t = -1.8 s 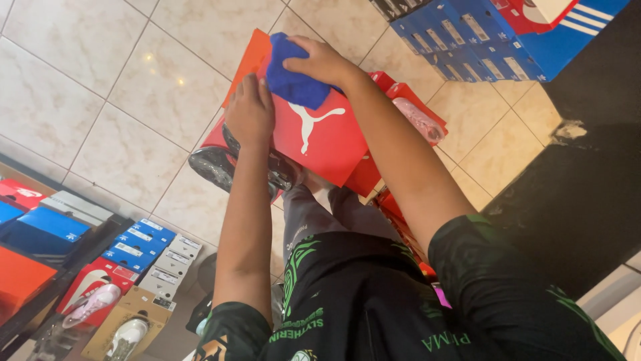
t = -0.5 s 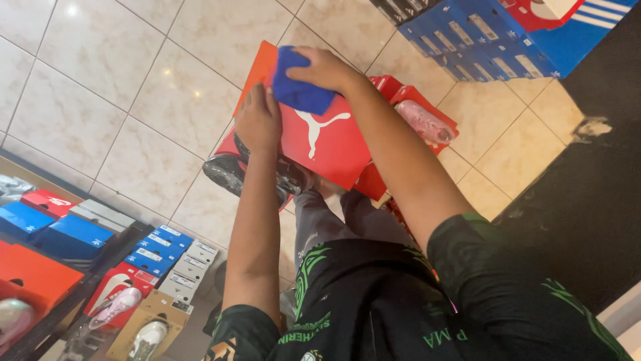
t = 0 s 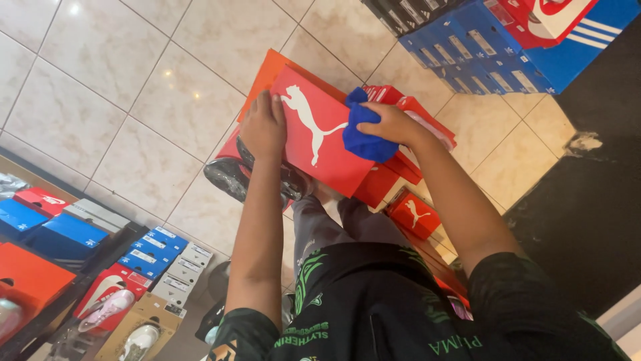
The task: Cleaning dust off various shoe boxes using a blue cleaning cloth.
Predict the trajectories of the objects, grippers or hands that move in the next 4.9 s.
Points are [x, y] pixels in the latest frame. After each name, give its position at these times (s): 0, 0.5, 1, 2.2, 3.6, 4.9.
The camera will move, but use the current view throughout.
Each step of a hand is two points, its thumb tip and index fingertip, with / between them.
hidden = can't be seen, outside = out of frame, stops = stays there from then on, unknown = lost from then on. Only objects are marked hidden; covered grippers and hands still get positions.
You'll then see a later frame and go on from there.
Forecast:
blue cleaning cloth: [365, 132] [305, 98] [421, 130] [390, 143] [386, 153] [353, 121]
red Puma shoe box: [322, 130] [327, 142] [330, 130] [333, 131] [333, 131] [341, 125]
left hand: [276, 97]/[268, 95] [275, 100]/[269, 94] [287, 98]/[280, 95] [293, 100]/[288, 100] [291, 99]/[284, 99] [288, 102]/[274, 85]
right hand: [357, 128]/[358, 107] [298, 87]/[302, 63] [427, 124]/[437, 117] [402, 139]/[400, 132] [392, 145]/[396, 142] [320, 156]/[336, 120]

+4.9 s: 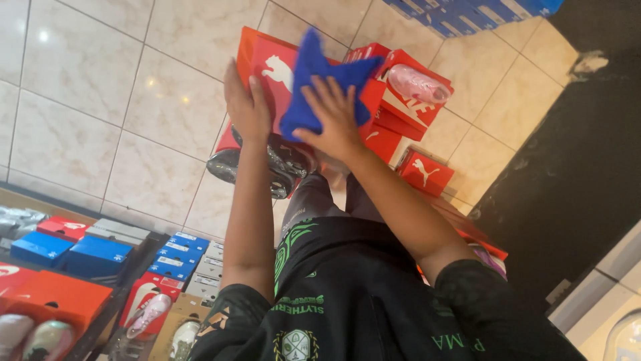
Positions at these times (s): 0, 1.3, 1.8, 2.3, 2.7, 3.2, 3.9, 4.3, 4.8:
blue cleaning cloth: [322, 85] [255, 63] [244, 92] [245, 87] [255, 53] [245, 82] [239, 117] [279, 142] [293, 136]
red Puma shoe box: [312, 92] [318, 93] [317, 93] [316, 95] [317, 94] [315, 90] [312, 90] [311, 109] [309, 104]
left hand: [252, 79]/[235, 65] [264, 65]/[256, 47] [263, 90]/[254, 74] [262, 84]/[251, 72] [266, 51]/[257, 38] [255, 77]/[251, 68] [241, 114]/[228, 108] [278, 139]/[261, 144] [298, 131]/[278, 137]
right hand: [298, 129]/[305, 88] [310, 131]/[324, 85] [308, 132]/[322, 84] [308, 133]/[321, 84] [309, 131]/[322, 83] [307, 131]/[320, 82] [306, 129]/[319, 80] [322, 116]/[325, 68] [322, 109]/[324, 65]

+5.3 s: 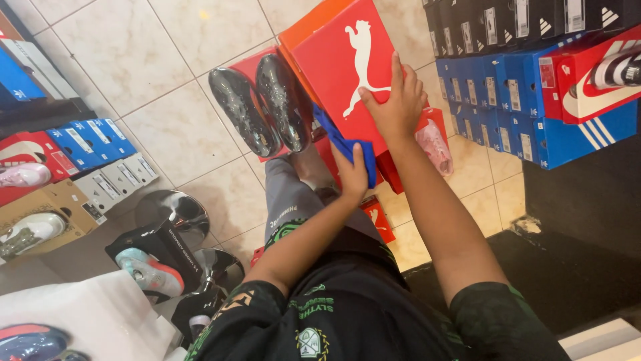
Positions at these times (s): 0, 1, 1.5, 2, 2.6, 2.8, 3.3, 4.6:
blue cleaning cloth: [346, 145] [309, 78] [336, 129] [320, 103] [302, 67] [336, 123] [341, 134] outside
red Puma shoe box: [356, 75] [355, 76] [355, 73] [354, 74] [356, 75] [356, 74] [355, 68] [350, 55]
left hand: [352, 139]/[330, 126] [316, 75]/[294, 67] [345, 126]/[323, 114] [330, 97]/[310, 89] [310, 63]/[291, 54] [344, 118]/[321, 107] [344, 121]/[331, 111] [426, 22]/outside
right hand: [361, 87]/[397, 55] [362, 85]/[397, 53] [361, 86]/[395, 51] [362, 86]/[396, 52] [363, 84]/[400, 51] [363, 83]/[400, 50] [385, 72]/[398, 41] [413, 102]/[423, 80]

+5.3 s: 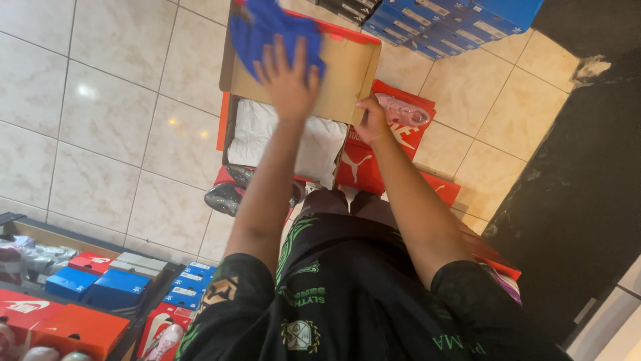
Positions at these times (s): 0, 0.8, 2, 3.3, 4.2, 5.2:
blue cleaning cloth: [272, 40] [330, 48] [316, 49] [234, 193] [482, 234] [438, 195]
red Puma shoe box: [292, 118] [287, 114] [288, 114] [296, 146] [547, 218] [473, 185]
left hand: [319, 67]/[305, 38] [360, 93]/[358, 66] [343, 82]/[337, 54] [232, 169]/[210, 148] [499, 210]/[488, 208] [448, 177]/[432, 181]
right hand: [358, 104]/[352, 84] [356, 106]/[348, 78] [358, 105]/[349, 84] [336, 147]/[355, 130] [591, 243]/[590, 218] [498, 190]/[498, 178]

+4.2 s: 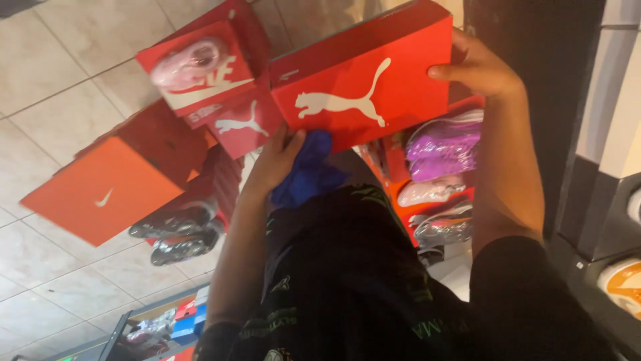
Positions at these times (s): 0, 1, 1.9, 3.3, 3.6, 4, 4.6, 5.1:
blue cleaning cloth: [309, 170] [346, 85] [326, 109] [277, 193] [209, 234] [87, 236] [46, 227] outside
red Puma shoe box: [363, 88] [370, 40] [358, 40] stops
red Puma shoe box: [243, 122] [243, 122] [243, 122] [278, 150] [205, 170] [60, 179] [42, 179] outside
left hand: [301, 132]/[299, 133] [340, 56]/[332, 73] [302, 99]/[308, 109] [254, 184]/[248, 182] [176, 222]/[172, 213] [37, 232]/[49, 228] outside [6, 215]/outside
right hand: [432, 74]/[421, 33] [397, 22]/[388, 7] [353, 46]/[355, 24] [302, 131]/[305, 106] [237, 146]/[239, 118] [90, 150]/[94, 123] [77, 145]/[88, 108] [35, 184]/[4, 171]

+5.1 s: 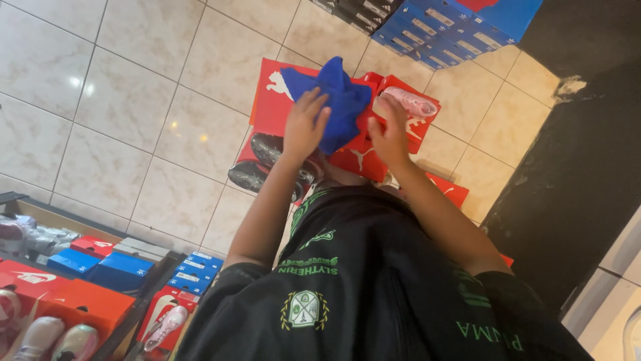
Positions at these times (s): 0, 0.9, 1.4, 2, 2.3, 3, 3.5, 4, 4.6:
blue cleaning cloth: [330, 100] [302, 90] [311, 75] [295, 82] [292, 103] [334, 87] [301, 75] [279, 71] [326, 73]
left hand: [328, 109]/[327, 96] [264, 92]/[263, 78] [264, 90]/[264, 79] [238, 91]/[249, 82] [225, 96]/[232, 87] [270, 91]/[252, 85] [269, 88]/[256, 87] stops
right hand: [371, 117]/[378, 98] [287, 115]/[280, 90] [292, 91]/[287, 64] [284, 103]/[274, 77] [284, 134]/[271, 112] [316, 108]/[311, 81] [282, 77]/[283, 63] [261, 69]/[258, 60] [304, 82]/[306, 71]

